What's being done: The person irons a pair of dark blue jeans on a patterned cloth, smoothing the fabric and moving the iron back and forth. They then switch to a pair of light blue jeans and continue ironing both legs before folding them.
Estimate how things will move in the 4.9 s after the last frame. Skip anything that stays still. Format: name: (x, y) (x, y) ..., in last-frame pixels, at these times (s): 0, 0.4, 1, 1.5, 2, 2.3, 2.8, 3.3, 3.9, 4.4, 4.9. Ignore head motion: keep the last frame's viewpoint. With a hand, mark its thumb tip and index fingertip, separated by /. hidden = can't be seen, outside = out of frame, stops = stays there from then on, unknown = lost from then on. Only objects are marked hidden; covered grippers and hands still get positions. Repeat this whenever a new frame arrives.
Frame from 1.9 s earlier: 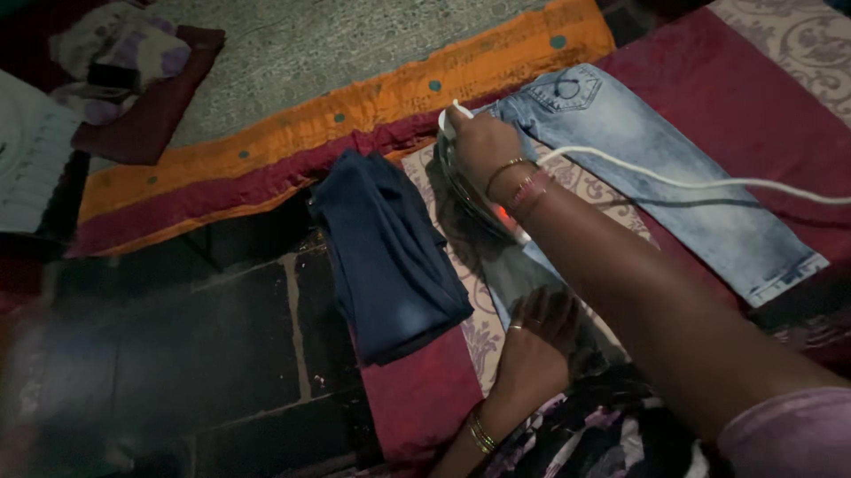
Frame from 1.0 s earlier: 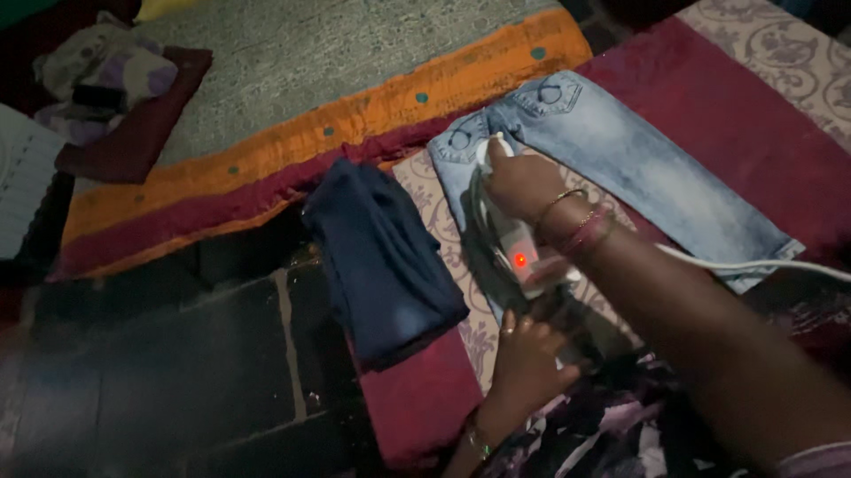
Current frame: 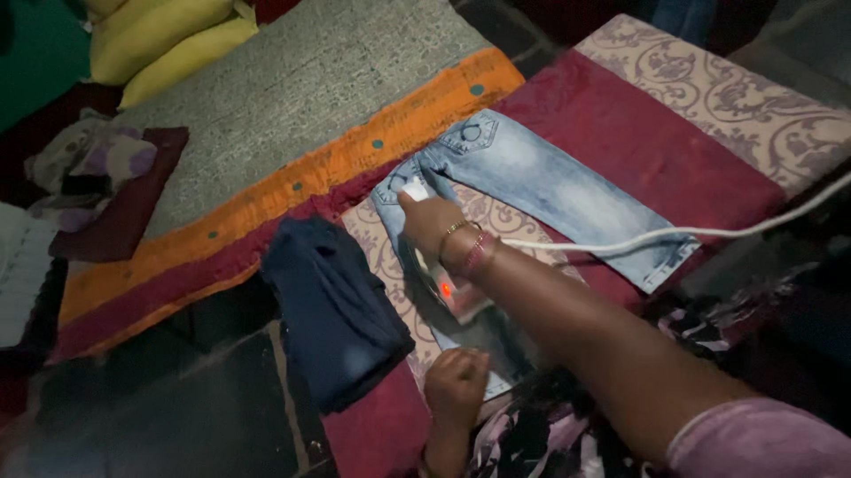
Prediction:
white electric iron: (441, 263) (461, 281) (430, 258) (555, 309) (643, 118) (642, 69) (654, 76) (663, 73) stops
light blue faded jeans: (512, 170) (512, 170) (512, 170) (512, 170) (512, 170) (512, 170) (512, 170) (512, 170) (445, 228) (500, 259) (522, 252)
left hand: (483, 357)/(475, 367) (464, 356)/(427, 318) (457, 357)/(418, 317) (466, 355)/(434, 317) (479, 352)/(459, 324) (478, 354)/(458, 326) (475, 356)/(457, 324) (483, 371)/(441, 342) (464, 403)/(424, 346) (501, 454)/(483, 396) (631, 369)/(610, 278)
right hand: (413, 222)/(403, 195) (431, 237)/(419, 213) (400, 229)/(382, 205) (545, 296)/(479, 278) (666, 118)/(683, 60) (668, 83)/(697, 37) (672, 98)/(703, 75) (699, 163)/(713, 151) (673, 227)/(687, 196) (768, 251)/(797, 181) (677, 456)/(657, 382)

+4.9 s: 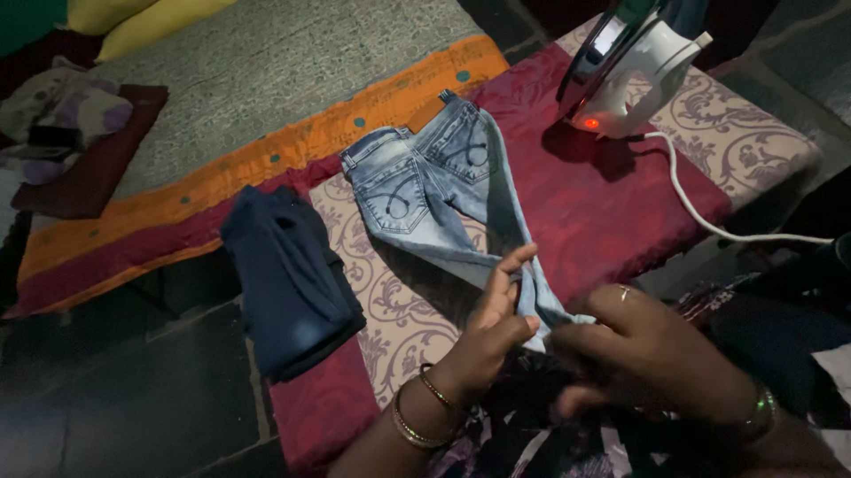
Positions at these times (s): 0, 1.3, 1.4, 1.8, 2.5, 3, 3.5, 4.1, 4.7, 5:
white electric iron: (628, 69) (628, 69) (628, 69) (628, 69) (628, 69) (628, 69) (628, 69) (628, 69) (627, 82) (582, 73)
light blue faded jeans: (459, 212) (605, 203) (611, 197) (581, 201) (479, 198) (492, 194) (484, 201) (470, 200) stops
left hand: (533, 319)/(533, 243) (509, 164)/(499, 130) (485, 144)/(475, 125) (426, 139)/(396, 132) (433, 198)/(414, 162) (411, 217)/(413, 188) (402, 221)/(415, 202) (401, 225)/(413, 200) (393, 215)/(371, 197) (403, 230)/(381, 209)
right hand: (563, 396)/(556, 333) (817, 265)/(830, 246) (813, 268)/(830, 242) (772, 273)/(777, 237) (636, 234)/(626, 232) (639, 219)/(636, 208) (642, 228)/(642, 215) (522, 271)/(526, 214) (638, 129)/(686, 95) (598, 92)/(625, 65)

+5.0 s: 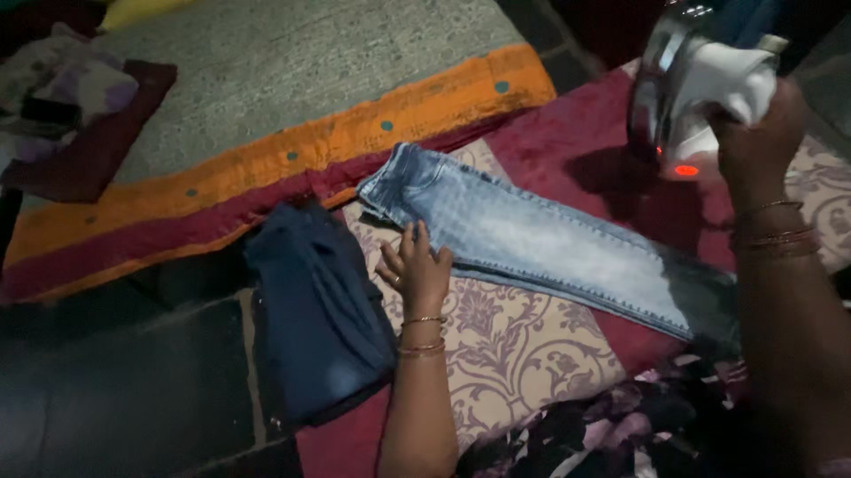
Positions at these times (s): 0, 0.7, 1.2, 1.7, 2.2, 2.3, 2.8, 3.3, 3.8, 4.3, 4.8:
white electric iron: (698, 93) (487, 230) (449, 204) (521, 258) (470, 228) (459, 219) (469, 224) (544, 249) (494, 201) (560, 250) (546, 214)
left hand: (446, 248)/(421, 221) (426, 247)/(381, 229) (421, 246)/(379, 224) (429, 245)/(403, 217) (437, 247)/(400, 222) (441, 247)/(396, 223) (438, 247)/(392, 223) (451, 246)/(434, 215) stops
right hand: (705, 113)/(749, 86) (458, 220)/(447, 176) (423, 192)/(414, 149) (505, 245)/(487, 193) (455, 210)/(439, 172) (444, 196)/(424, 162) (460, 203)/(432, 154) (531, 226)/(520, 185) (482, 172)/(468, 140) (553, 227)/(538, 173) (535, 190)/(530, 145)

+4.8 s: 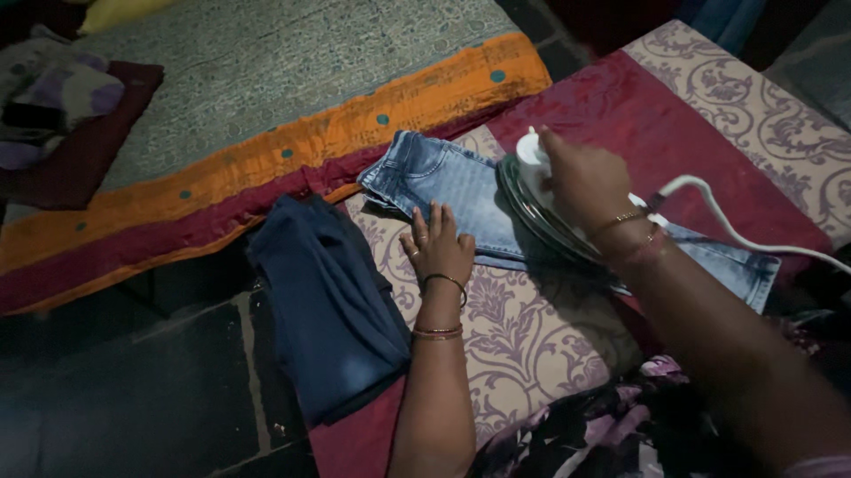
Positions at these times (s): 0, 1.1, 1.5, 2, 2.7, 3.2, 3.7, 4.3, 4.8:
white electric iron: (556, 202) (703, 250) (638, 219) (597, 220) (516, 217) (682, 272) (631, 253) (565, 203) (693, 233)
left hand: (461, 236)/(443, 205) (486, 231)/(472, 199) (490, 235)/(477, 203) (442, 218)/(421, 197) (375, 240)/(369, 222) (457, 228)/(445, 207) (462, 234)/(450, 208) (457, 236)/(442, 204) (456, 236)/(440, 204)
right hand: (546, 177)/(540, 133) (681, 251)/(669, 195) (595, 197)/(614, 158) (558, 225)/(552, 178) (477, 227)/(468, 180) (658, 275)/(668, 215) (595, 246)/(605, 196) (535, 197)/(524, 147) (672, 232)/(661, 170)

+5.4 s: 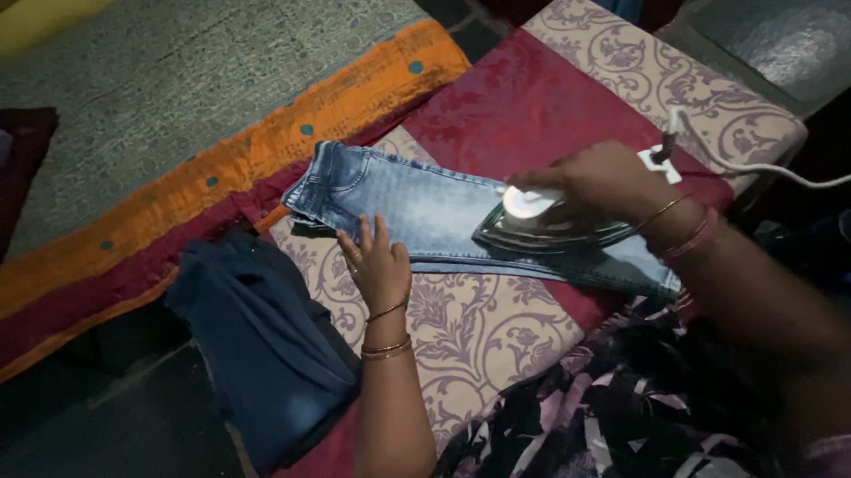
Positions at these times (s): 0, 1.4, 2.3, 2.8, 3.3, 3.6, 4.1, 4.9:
white electric iron: (565, 215) (431, 217) (420, 224) (584, 254) (680, 71) (686, 78) (702, 85) (720, 61)
light blue faded jeans: (459, 220) (459, 220) (459, 220) (459, 220) (459, 220) (459, 220) (459, 220) (502, 214)
left hand: (393, 246)/(376, 214) (385, 244)/(329, 221) (384, 246)/(328, 228) (381, 245)/(339, 222) (377, 249)/(340, 224) (373, 254)/(346, 221) (513, 219)/(500, 176) (425, 170)/(436, 162)
right hand: (545, 227)/(517, 179) (407, 214)/(391, 171) (405, 216)/(394, 176) (581, 242)/(571, 184) (682, 77)/(749, 25) (704, 87)/(764, 63) (690, 126)/(762, 95) (617, 251)/(616, 230)

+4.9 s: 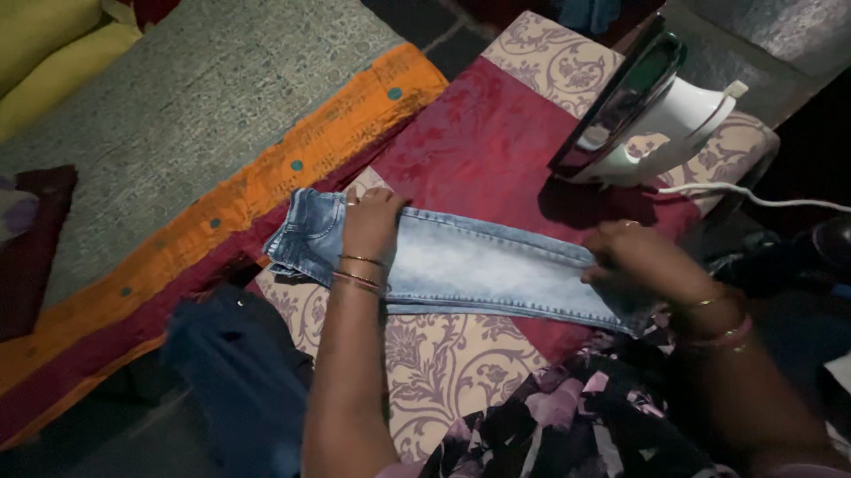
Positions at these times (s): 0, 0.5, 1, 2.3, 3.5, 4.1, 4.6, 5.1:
white electric iron: (652, 113) (652, 113) (652, 113) (652, 113) (419, 308) (336, 304) (508, 331) (388, 283)
light blue faded jeans: (459, 263) (442, 203) (439, 255) (286, 416) stops
left hand: (394, 212)/(405, 201) (309, 158)/(317, 154) (314, 244)/(316, 242) (431, 205)/(375, 178) (306, 295)/(299, 282) (316, 290)/(285, 277) (383, 278)/(343, 253) (386, 282)/(347, 256)
right hand: (588, 279)/(587, 256) (672, 233)/(637, 210) (608, 299)/(574, 281) (574, 249)/(575, 217) (430, 269)/(435, 229) (359, 266)/(365, 241) (518, 291)/(547, 254) (388, 230)/(415, 207)

